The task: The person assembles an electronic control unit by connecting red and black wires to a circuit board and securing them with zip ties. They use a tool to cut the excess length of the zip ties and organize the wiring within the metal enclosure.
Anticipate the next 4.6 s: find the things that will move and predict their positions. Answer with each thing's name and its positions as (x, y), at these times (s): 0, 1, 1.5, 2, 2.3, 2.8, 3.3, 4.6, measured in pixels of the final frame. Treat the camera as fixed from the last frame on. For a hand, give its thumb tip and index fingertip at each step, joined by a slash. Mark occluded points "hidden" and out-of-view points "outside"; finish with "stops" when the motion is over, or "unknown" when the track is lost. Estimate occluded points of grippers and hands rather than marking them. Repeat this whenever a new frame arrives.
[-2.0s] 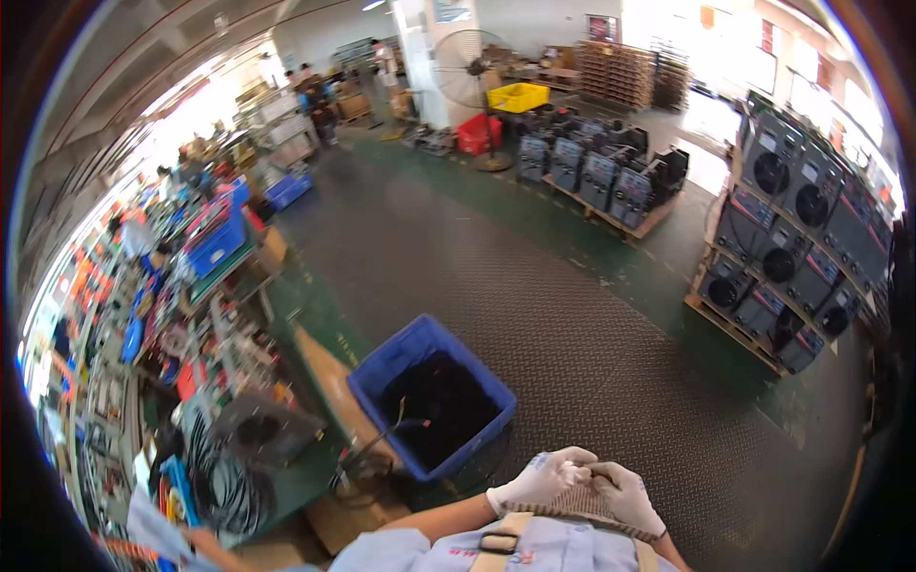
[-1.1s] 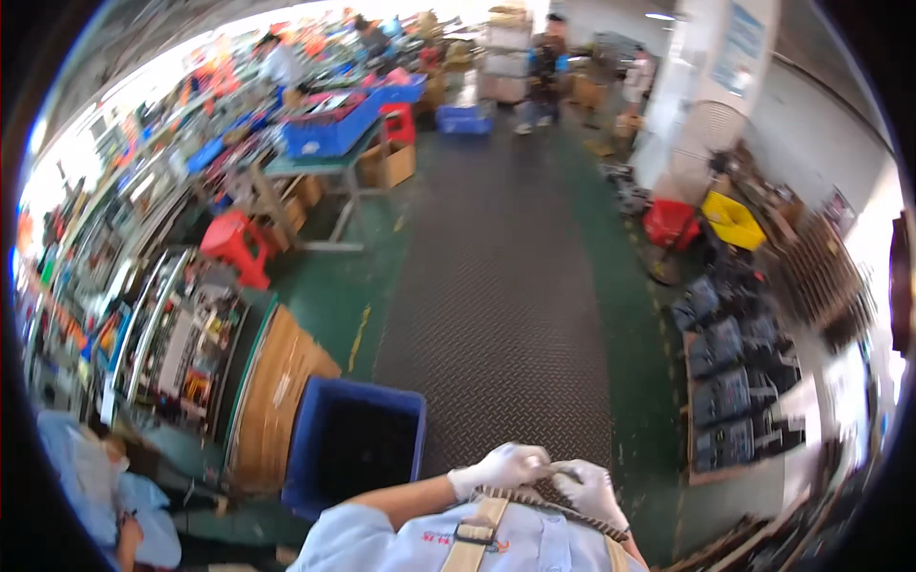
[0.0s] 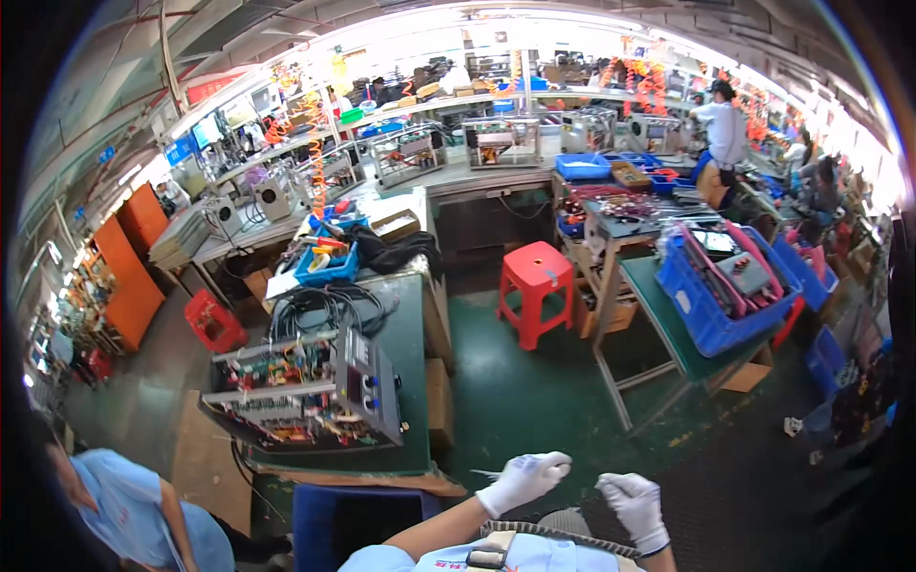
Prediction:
bunch of white zip ties: (491, 475) hidden hidden hidden (489, 126) hidden hidden hidden
left hand: (564, 468)/(564, 460) (470, 192)/(475, 197) (446, 167)/(445, 170) (493, 134)/(495, 132) (495, 124)/(495, 126) (458, 124)/(456, 124) stops
right hand: (603, 487)/(603, 481) (524, 202)/(524, 201) (493, 153)/(493, 153) (495, 132)/(497, 135) (497, 122)/(497, 124) (509, 129)/(510, 129) stops

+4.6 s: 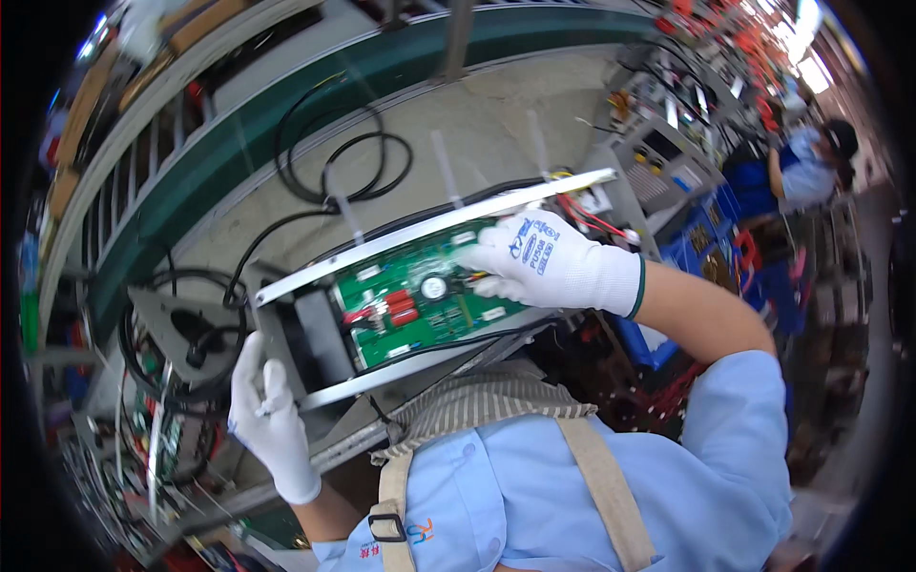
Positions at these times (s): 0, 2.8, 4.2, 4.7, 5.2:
red and black twisted wire: hidden (711, 432) (459, 404) (441, 435) (481, 402)
right hand: (487, 289)/(475, 261) (761, 403)/(758, 396) (475, 450)/(464, 439) (502, 388)/(487, 391) (440, 380)/(432, 376)

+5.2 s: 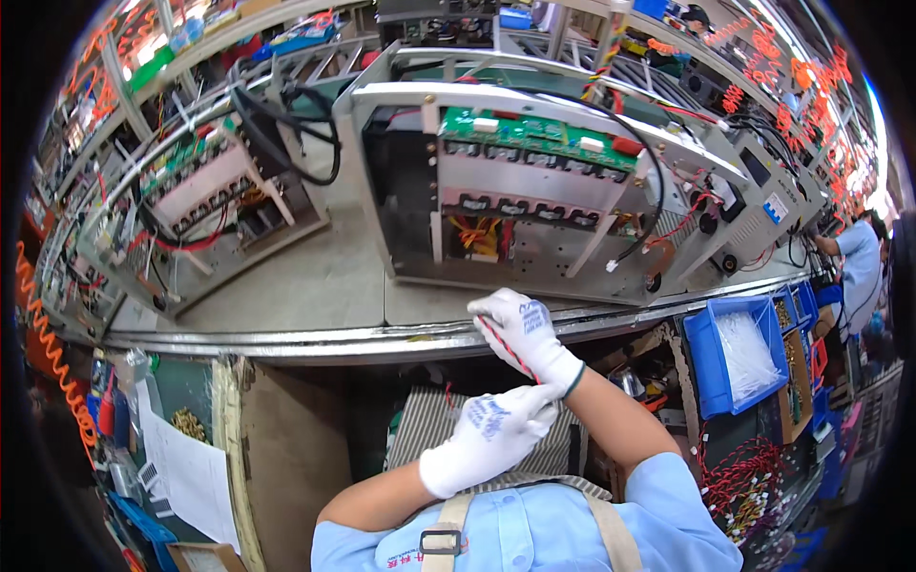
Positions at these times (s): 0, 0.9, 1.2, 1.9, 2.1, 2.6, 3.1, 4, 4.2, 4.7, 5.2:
red and black twisted wire: (518, 360) (512, 369) (523, 371) (569, 357) (649, 310) (488, 249) (369, 281) (459, 230) (452, 226) (524, 80) (606, 55)
black cable with white connector: (634, 132) (634, 132) (634, 132) (634, 132) (634, 132) (634, 132) (634, 132) (662, 153) (518, 77) (521, 24) (635, 29)
left hand: (544, 409)/(549, 383) (428, 314)/(416, 287) (429, 320)/(416, 294) (399, 329)/(398, 309) (514, 312)/(517, 271) (498, 303)/(498, 273) (367, 244)/(380, 231) (490, 146)/(502, 154) (495, 129)/(506, 139) (497, 143)/(472, 98) (544, 79)/(528, 56)
right hand: (480, 321)/(475, 310) (485, 256)/(486, 249) (485, 260)/(486, 253) (598, 313)/(568, 299) (794, 366)/(753, 361) (629, 246)/(610, 229) (601, 195)/(598, 167) (557, 110)/(553, 105) (545, 102)/(550, 103) (645, 31)/(642, 24) (689, 58)/(685, 47)

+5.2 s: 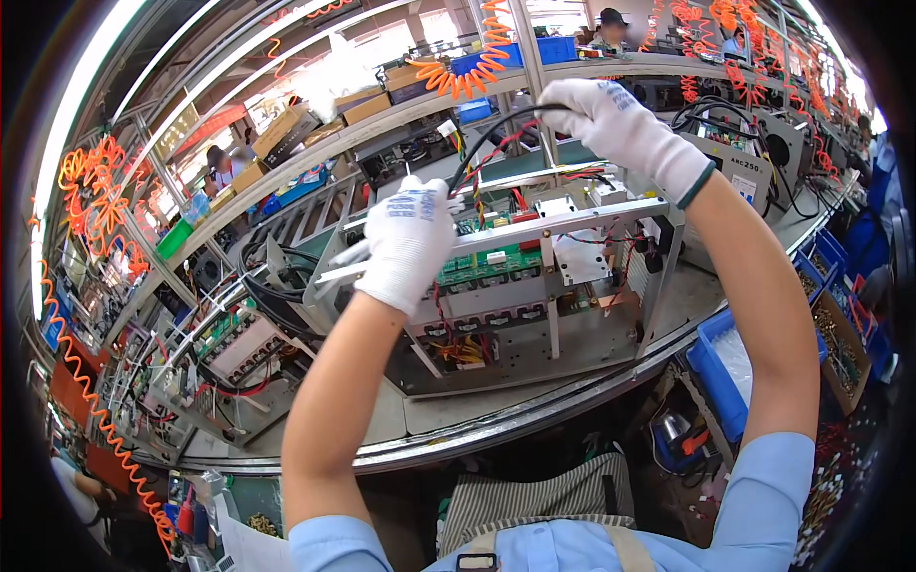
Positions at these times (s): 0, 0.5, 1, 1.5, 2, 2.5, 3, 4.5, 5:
red and black twisted wire: (484, 164) (380, 322) (380, 322) (380, 322) (380, 322) (392, 293) (413, 281) hidden hidden
black cable with white connector: (494, 126) (483, 196) (483, 196) (483, 196) (483, 196) hidden hidden hidden hidden
bunch of white zip ties: (348, 265) (286, 302) (489, 466) (443, 417) (396, 360) (388, 312) (404, 304) (434, 342) (425, 342)
white zip tie: hidden hidden hidden (535, 406) (431, 233) (400, 280) (416, 271) (417, 253) (407, 256)
left hand: (445, 213)/(429, 197) (403, 238)/(377, 232) (503, 466)/(507, 430) (436, 440)/(444, 425) (395, 373)/(396, 364) (403, 308)/(413, 316) (419, 291)/(431, 294) (371, 272)/(382, 266) (372, 275)/(386, 266)
right hand: (547, 122)/(544, 111) (612, 151)/(587, 120) (493, 476)/(483, 460) (534, 410)/(536, 411) (461, 244)/(459, 233) (401, 246)/(432, 244) (397, 250)/(425, 246) (443, 235)/(457, 221) (424, 229)/(435, 230)

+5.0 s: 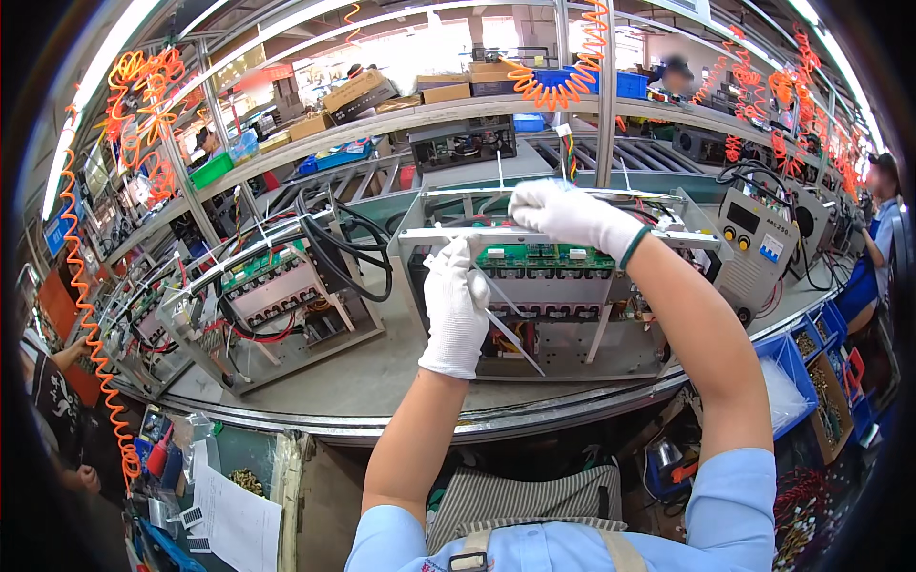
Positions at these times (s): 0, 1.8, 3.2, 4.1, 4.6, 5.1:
bunch of white zip ties: (494, 317) hidden (475, 329) hidden hidden (571, 367)
white zip tie: (494, 233) hidden (516, 233) hidden hidden hidden
left hand: (458, 242)/(471, 238) (532, 246)/(537, 244) (515, 243)/(519, 255) (519, 218)/(508, 233) (548, 247)/(552, 246) (509, 365)/(512, 364)
right hand: (517, 213)/(522, 217) (539, 214)/(522, 200) (533, 243)/(508, 228) (540, 240)/(525, 245) (561, 218)/(553, 206) unknown

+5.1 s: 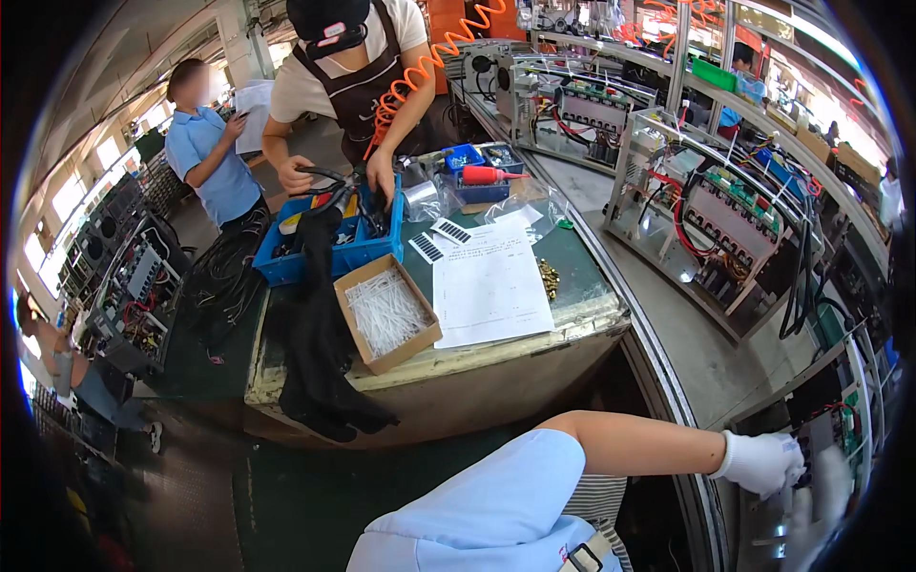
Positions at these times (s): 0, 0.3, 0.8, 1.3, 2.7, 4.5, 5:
bunch of white zip ties: (773, 536) hidden hidden hidden hidden hidden (739, 403)
white zip tie: hidden hidden hidden (777, 502) (769, 429) (766, 439) hidden
left hand: (771, 486)/(770, 487) (743, 516)/(739, 521) (728, 445)/(745, 433) (761, 440)/(757, 439) (765, 415)/(766, 420) (761, 429)/(773, 420) (762, 442)/(774, 445)

